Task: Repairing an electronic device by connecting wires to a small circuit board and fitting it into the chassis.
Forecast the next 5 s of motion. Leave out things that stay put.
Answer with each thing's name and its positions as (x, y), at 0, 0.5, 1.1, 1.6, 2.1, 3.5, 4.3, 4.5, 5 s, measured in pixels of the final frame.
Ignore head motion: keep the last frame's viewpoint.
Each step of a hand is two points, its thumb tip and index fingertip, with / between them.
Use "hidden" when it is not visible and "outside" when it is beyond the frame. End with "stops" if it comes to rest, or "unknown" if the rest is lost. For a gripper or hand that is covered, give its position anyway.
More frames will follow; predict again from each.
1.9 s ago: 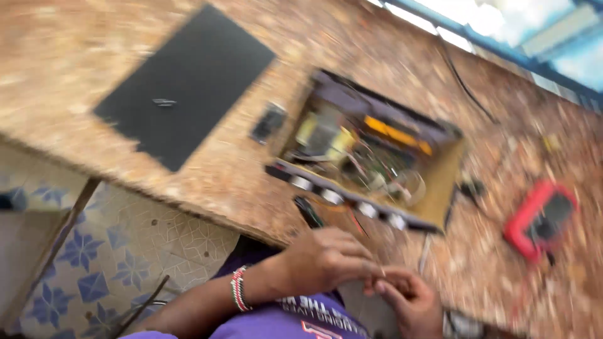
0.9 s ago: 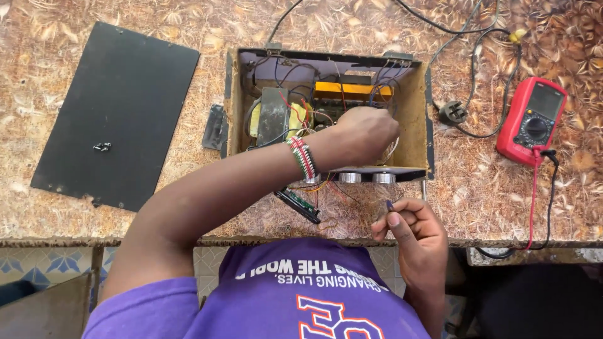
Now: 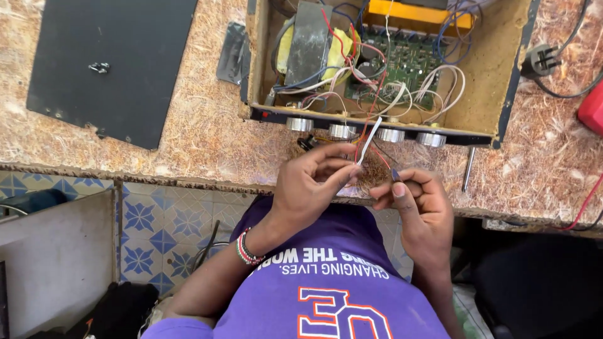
small metal blade: (395, 176) (383, 181) (371, 169) (368, 167) (368, 162) (367, 156) (372, 152) (375, 152) (386, 145)
left hand: (359, 169)/(356, 145) (364, 170)/(363, 153) (363, 171)/(361, 155) (359, 169)/(356, 155) (357, 163)/(359, 152) (358, 165)/(357, 154) (359, 157)/(363, 146) (357, 154)/(363, 145) (363, 147)/(367, 143)
right hand: (398, 187)/(399, 176) (389, 187)/(388, 179) (382, 178)/(382, 170) (377, 175)/(375, 168) (378, 170)/(375, 162) (378, 164)/(374, 158) (386, 163)/(383, 154) (387, 164)/(385, 156) (398, 158)/(395, 150)

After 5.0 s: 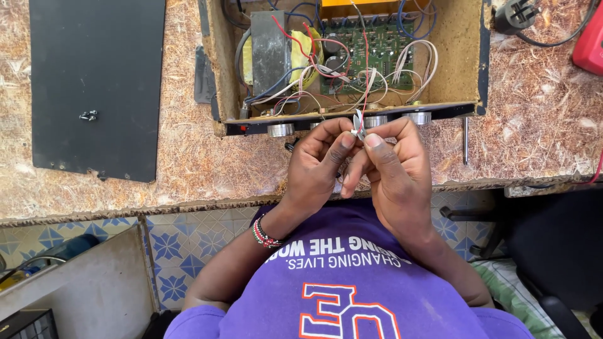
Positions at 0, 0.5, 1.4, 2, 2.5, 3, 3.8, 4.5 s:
small metal blade: (360, 130) (358, 125) (369, 133) (368, 127) (370, 123) (391, 127) hidden hidden
short white wire with plastic connector: (357, 124) (355, 126) (363, 125) (363, 125) (365, 124) (366, 114) (366, 121) (342, 114)
left hand: (344, 136)/(349, 132) (347, 138)/(352, 131) (351, 137)/(355, 131) (356, 137)/(358, 129) (362, 137)/(362, 131) (362, 119)/(362, 113) (362, 115)/(366, 101) (348, 125)/(344, 105)
right hand: (374, 140)/(370, 133) (371, 133)/(368, 127) (377, 139)/(377, 133) (374, 137)/(375, 131) (380, 132)/(378, 126) (401, 140)/(395, 120) (366, 118)/(357, 84) (366, 97)/(351, 85)

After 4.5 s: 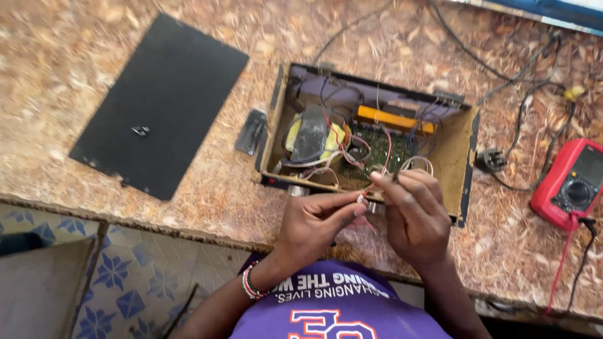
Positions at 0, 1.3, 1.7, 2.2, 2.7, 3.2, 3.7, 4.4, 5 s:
right hand: (384, 193)/(375, 181) (377, 203)/(376, 207) (380, 199)/(379, 204) (378, 197)/(375, 204) (378, 198)/(372, 205) (377, 199)/(375, 202) (379, 199)/(378, 202) (380, 201)/(378, 208) (376, 200)/(376, 204)

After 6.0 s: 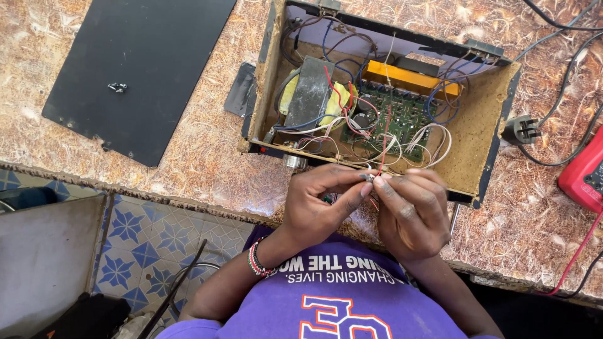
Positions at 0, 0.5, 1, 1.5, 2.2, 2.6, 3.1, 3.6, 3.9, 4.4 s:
small metal blade: (367, 177) (373, 175) (372, 176) (370, 177) (369, 188) (366, 186) (461, 140) (551, 96) (492, 124) (380, 177)
short white wire with plastic connector: (370, 175) (369, 175) (369, 173) (367, 175) (370, 180) (361, 188) (365, 188) (359, 178) stops
left hand: (368, 184)/(369, 170) (366, 181)/(370, 169) (365, 179)/(369, 163) (368, 183)/(371, 165) (368, 186)/(374, 169) (364, 194)/(367, 179) (368, 203)/(367, 188) (364, 195)/(365, 174) (361, 193)/(366, 174) (360, 186)/(370, 167)
right hand: (380, 172)/(372, 182) (375, 178)/(382, 178) (378, 174)/(376, 182) (381, 170)/(372, 180) (384, 189)/(381, 183) (377, 187)/(385, 183) (566, 116)/(573, 129) (549, 99)/(561, 99) (563, 117)/(575, 114) (400, 190)/(395, 185)

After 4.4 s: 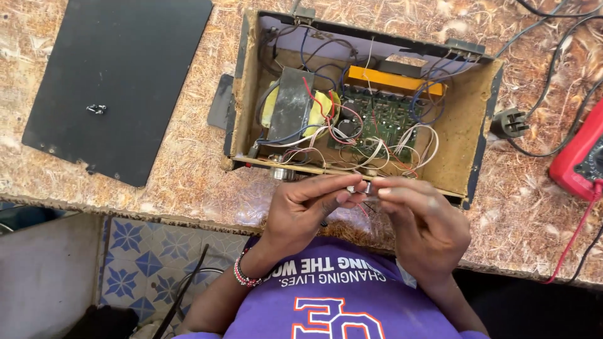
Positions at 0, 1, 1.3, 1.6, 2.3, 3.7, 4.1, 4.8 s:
small metal blade: (368, 188) (351, 186) (352, 183) (352, 184) (354, 179) (355, 185) (353, 186) (355, 180)
left hand: (348, 199)/(358, 177) (349, 195)/(350, 177) (340, 189)/(347, 175) (344, 192)/(354, 179) (342, 191)/(351, 181) (347, 196)/(357, 182) (342, 194)/(358, 184) (346, 185)/(356, 171)
right hand: (388, 201)/(384, 195) (367, 192)/(361, 185) (366, 193)/(364, 184) (365, 194)/(364, 186) (368, 189)/(368, 181) (364, 201)/(363, 191) (361, 202)/(362, 196) (361, 194)/(363, 188)

